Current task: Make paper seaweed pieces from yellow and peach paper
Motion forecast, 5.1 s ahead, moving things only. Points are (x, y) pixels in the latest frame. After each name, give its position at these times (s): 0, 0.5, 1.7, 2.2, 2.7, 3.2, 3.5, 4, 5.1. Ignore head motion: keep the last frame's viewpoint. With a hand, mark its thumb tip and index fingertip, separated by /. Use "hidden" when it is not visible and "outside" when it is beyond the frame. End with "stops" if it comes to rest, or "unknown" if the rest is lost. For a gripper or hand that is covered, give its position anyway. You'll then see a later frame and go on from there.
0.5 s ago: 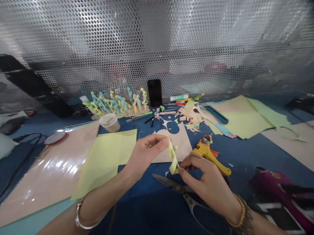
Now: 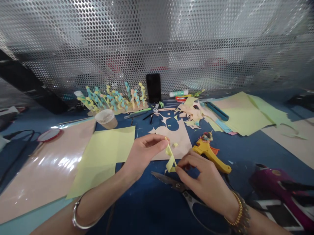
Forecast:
yellow paper seaweed spiral: (170, 158) (167, 157) (174, 149) (167, 147) stops
left hand: (168, 140)/(168, 142) (163, 138)/(163, 141) (180, 162)/(177, 149) (176, 157)/(176, 156) (177, 158)/(176, 159) stops
right hand: (179, 165)/(180, 171) (178, 160)/(176, 165) (179, 153)/(176, 156) (180, 164)/(178, 164) stops

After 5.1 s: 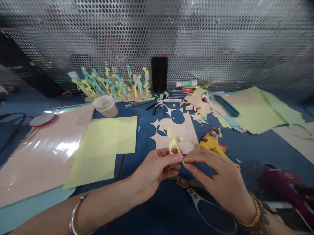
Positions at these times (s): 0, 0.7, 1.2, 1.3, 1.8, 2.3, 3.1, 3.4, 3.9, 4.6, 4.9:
yellow paper seaweed spiral: (174, 144) (174, 144) (174, 143) (174, 143) (175, 144) (175, 144) (176, 144) (159, 126) (142, 114) (138, 115) (138, 115)
peach paper circle: (166, 124) (166, 124) (166, 124) (166, 124) (166, 124) (166, 124) (166, 124) (166, 124) (166, 124) (165, 117) (171, 130)
peach sheet with circular cutouts: (177, 131) (177, 131) (177, 131) (177, 131) (177, 131) (177, 131) (177, 131) (177, 131) (177, 131) (177, 131) (176, 119)
left hand: (184, 155)/(182, 157) (184, 155)/(182, 157) (184, 156)/(182, 157) (185, 156)/(182, 157) (185, 158)/(183, 158) (186, 158)/(184, 159) (186, 158)/(185, 158) (170, 138)/(169, 138) (155, 123)/(152, 123) (151, 121)/(148, 122) (150, 121)/(147, 122)
right hand: (188, 164)/(185, 163) (187, 164)/(185, 163) (186, 165)/(185, 164) (186, 165)/(186, 164) (186, 165)/(186, 165) (186, 165)/(186, 166) (184, 169)/(185, 164) (197, 160)/(196, 153) (174, 130)/(171, 129) (164, 122)/(167, 127) (172, 130)/(169, 135)

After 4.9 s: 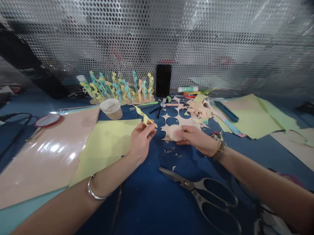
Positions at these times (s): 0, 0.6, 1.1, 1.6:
yellow paper seaweed spiral: (145, 117) (152, 119) (170, 123) (179, 124)
peach paper circle: (176, 133) (187, 148) (184, 147) (184, 147)
yellow hot glue gun: (217, 138) (217, 138) (215, 147) (215, 148)
left hand: (156, 124)/(154, 125) (163, 128)/(162, 127) (177, 131)/(177, 132) (186, 134)/(185, 134)
right hand: (176, 133)/(174, 138) (187, 144)/(186, 144) (211, 156)/(223, 149) (217, 158)/(220, 152)

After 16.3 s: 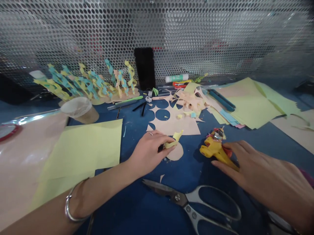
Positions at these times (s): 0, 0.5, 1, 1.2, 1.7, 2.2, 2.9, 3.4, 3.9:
right hand: (218, 160)/(228, 155) (220, 163)/(217, 154) (217, 165)/(214, 160) (216, 165)/(213, 161) (213, 168)/(211, 165) (210, 169)/(208, 165) (209, 170)/(206, 168) stops

